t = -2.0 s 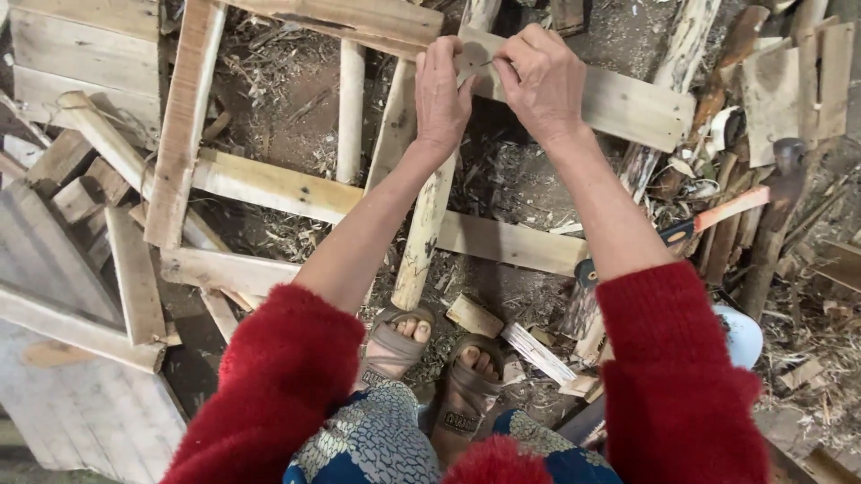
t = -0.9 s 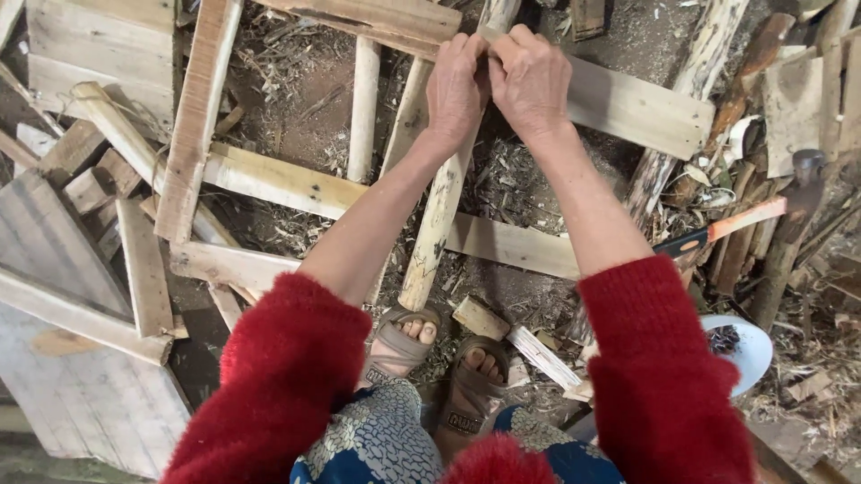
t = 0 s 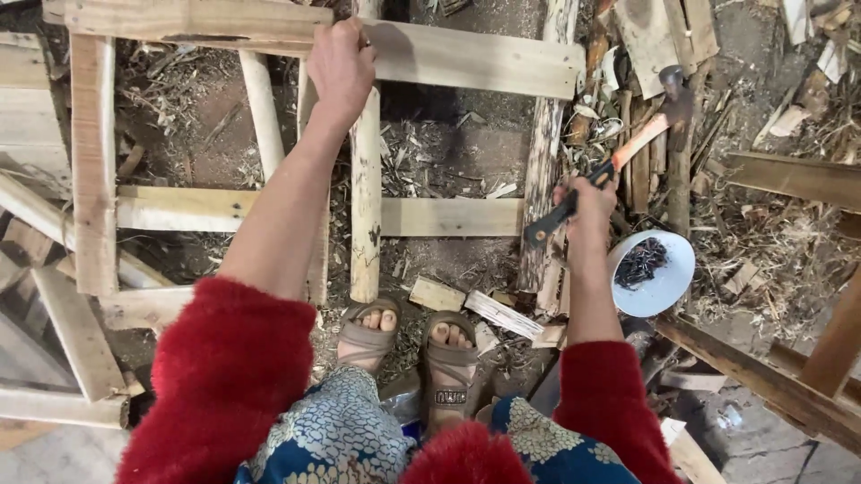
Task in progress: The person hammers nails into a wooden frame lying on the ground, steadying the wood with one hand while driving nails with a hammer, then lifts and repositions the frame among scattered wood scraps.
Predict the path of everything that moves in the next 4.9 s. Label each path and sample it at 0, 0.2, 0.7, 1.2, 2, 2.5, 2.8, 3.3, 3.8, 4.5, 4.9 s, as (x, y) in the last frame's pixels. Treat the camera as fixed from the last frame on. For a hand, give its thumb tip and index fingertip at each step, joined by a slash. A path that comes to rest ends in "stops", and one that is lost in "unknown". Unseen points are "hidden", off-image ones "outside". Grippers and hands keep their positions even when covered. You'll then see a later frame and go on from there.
claw hammer with orange and black handle: (622, 156) (630, 168) (514, 144) (431, 111) (450, 123) (446, 124) (451, 104) (454, 134) (439, 129) (440, 116) (420, 111)
left hand: (369, 50)/(362, 47) (366, 51)/(362, 53) (373, 54)/(361, 50) (353, 62)/(362, 49) (361, 55)/(358, 43) (362, 64)/(356, 50) (361, 64)/(355, 51) (375, 57)/(370, 49) (366, 53)/(356, 55) (358, 63)/(352, 42) (335, 51)/(345, 45)
right hand: (572, 181)/(587, 177) (605, 172)/(606, 172) (500, 182)/(506, 163) (445, 134)/(449, 131) (457, 149)/(464, 151) (451, 141)/(451, 137) (460, 130)/(462, 129) (457, 160)/(466, 159) (448, 150)/(453, 148) (452, 129)/(450, 126) (440, 133)/(443, 130)

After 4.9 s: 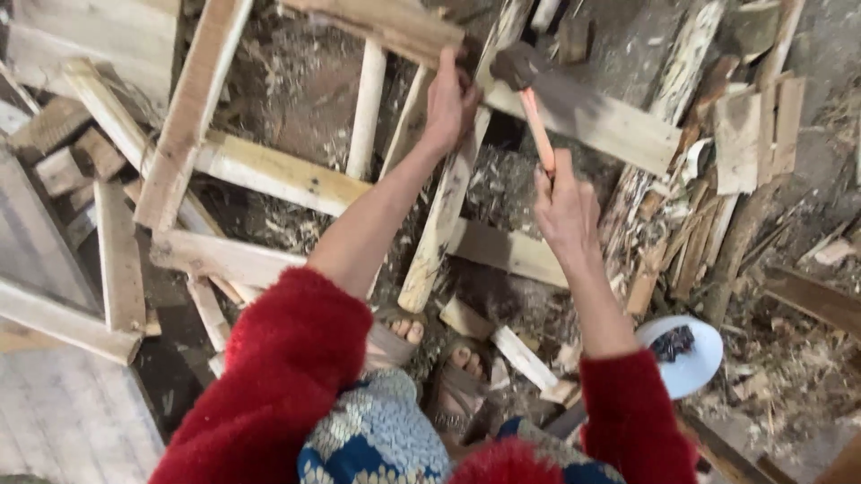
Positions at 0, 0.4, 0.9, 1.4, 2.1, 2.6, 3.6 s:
claw hammer with orange and black handle: (542, 145) (558, 146) (594, 170) (581, 156) (559, 151) (566, 149) (595, 167)
left hand: (468, 63)/(475, 59) (482, 81)/(476, 59) (479, 82)/(496, 75) (476, 87)/(473, 47) stops
right hand: (545, 168)/(549, 166) (563, 171)/(567, 156) (580, 188)/(577, 191) (569, 166)/(570, 153) (553, 174)/(555, 169) (556, 168)/(555, 173) (581, 190)/(579, 186)

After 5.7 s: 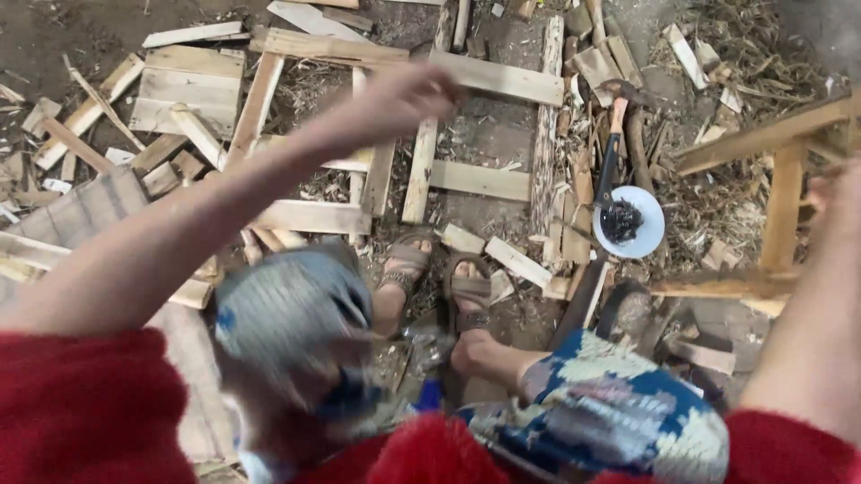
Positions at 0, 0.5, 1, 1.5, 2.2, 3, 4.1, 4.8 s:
wooden frame of round poles with two slats: (487, 128) (487, 128) (493, 111) (490, 111) (487, 110) (486, 109) (510, 65) (539, 74)
wooden frame of flat planks: (323, 118) (323, 118) (323, 118) (323, 118) (323, 118) (321, 116) (311, 85) (371, 58)
left hand: (446, 119)/(467, 111) (425, 169)/(416, 155) (440, 182)/(414, 169) (438, 175)/(415, 170) (403, 173)/(399, 150) (396, 173)/(373, 138) (379, 136)/(353, 101) (384, 66)/(373, 40)

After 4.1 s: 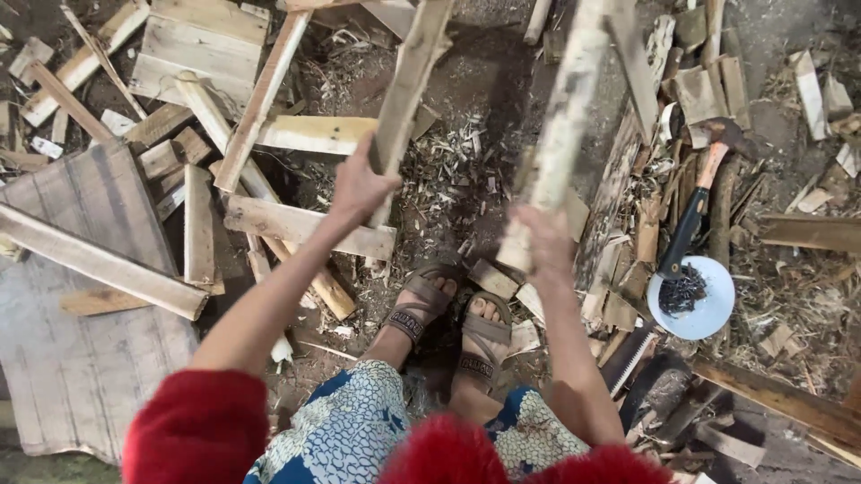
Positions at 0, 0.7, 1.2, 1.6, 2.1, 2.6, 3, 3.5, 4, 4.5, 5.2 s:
wooden frame of round poles with two slats: (599, 134) (635, 151) (645, 162) (653, 158) (654, 151) (655, 146) (657, 147) stops
wooden frame of flat planks: (336, 91) (419, 89) (459, 119) (454, 103) (448, 109) stops
left hand: (409, 183)/(384, 128) (430, 141)/(422, 80) (469, 177)/(450, 121) (460, 171)/(450, 123) (453, 167)/(446, 122) (447, 163)/(440, 121) stops
right hand: (508, 196)/(528, 190) (627, 247)/(624, 205) (662, 246)/(632, 212) (667, 252)/(637, 223) (666, 255)/(636, 228) (673, 258)/(640, 238) (675, 259)/(642, 237) (674, 263)/(657, 222) (680, 257)/(680, 210) (670, 262)/(718, 210) (658, 245)/(720, 204)

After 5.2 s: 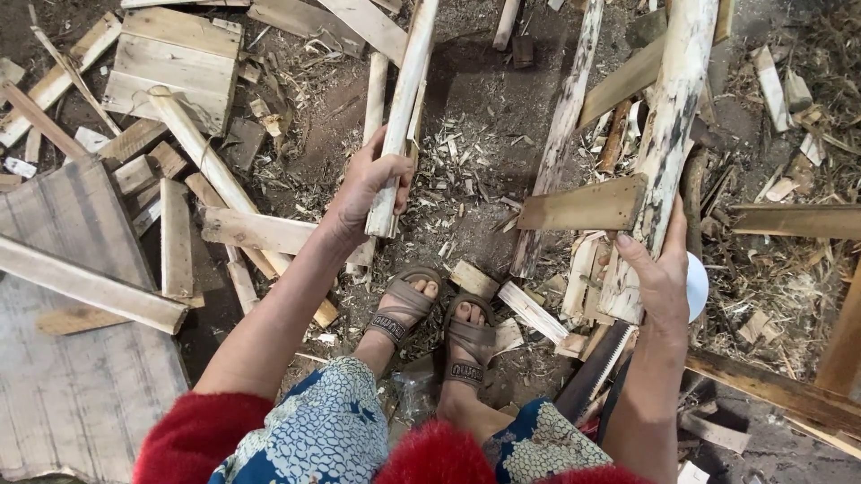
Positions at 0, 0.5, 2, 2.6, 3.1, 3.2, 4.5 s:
wooden frame of round poles with two slats: (622, 141) (619, 141) (459, 140) (458, 135) (462, 117) (467, 119) (473, 120)
wooden frame of flat planks: (406, 113) (404, 116) (405, 143) (403, 139) (412, 116) stops
left hand: (411, 169)/(402, 130) (408, 170)/(398, 129) (412, 159)/(398, 116) (412, 155)/(395, 116) (425, 157)/(408, 118) (429, 158)/(410, 120) (432, 155)/(414, 122)
right hand: (620, 237)/(678, 195) (622, 245)/(626, 212) (431, 173)/(484, 140) (426, 168)/(482, 142) (418, 169)/(472, 139) (425, 171)/(479, 142) (448, 180)/(481, 147)

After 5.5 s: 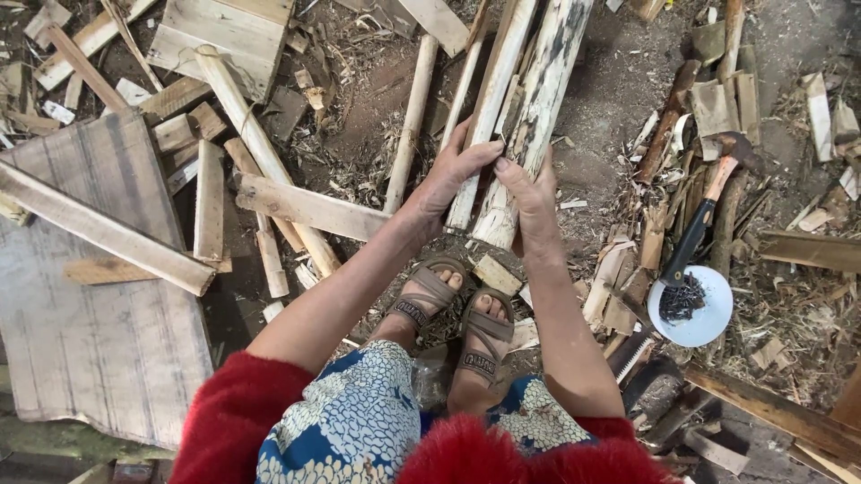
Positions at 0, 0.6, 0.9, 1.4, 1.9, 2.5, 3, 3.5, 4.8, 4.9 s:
wooden frame of round poles with two slats: (537, 114) (543, 109) (543, 111) (543, 110) (547, 111) (537, 113) (535, 112) (540, 74) (561, 111) (563, 110)
wooden frame of flat planks: (488, 105) (494, 102) (494, 103) (494, 101) (495, 101) (488, 105) (486, 104) (473, 85) (541, 128) (551, 129)
left hand: (496, 146)/(478, 117) (505, 148)/(485, 117) (506, 147)/(485, 116) (503, 147)/(484, 116) (505, 149)/(484, 120) (502, 147)/(481, 116) (493, 135)/(478, 117) (493, 152)/(488, 114) (455, 113)/(425, 90) (460, 111)/(450, 89)
right hand: (500, 170)/(536, 144) (508, 178)/(533, 145) (508, 175)/(532, 142) (513, 181)/(536, 148) (516, 184)/(538, 150) (508, 151)/(525, 131) (523, 143)/(568, 107) (493, 68)/(588, 21) (624, 90)/(725, 20) (637, 114)/(740, 41)

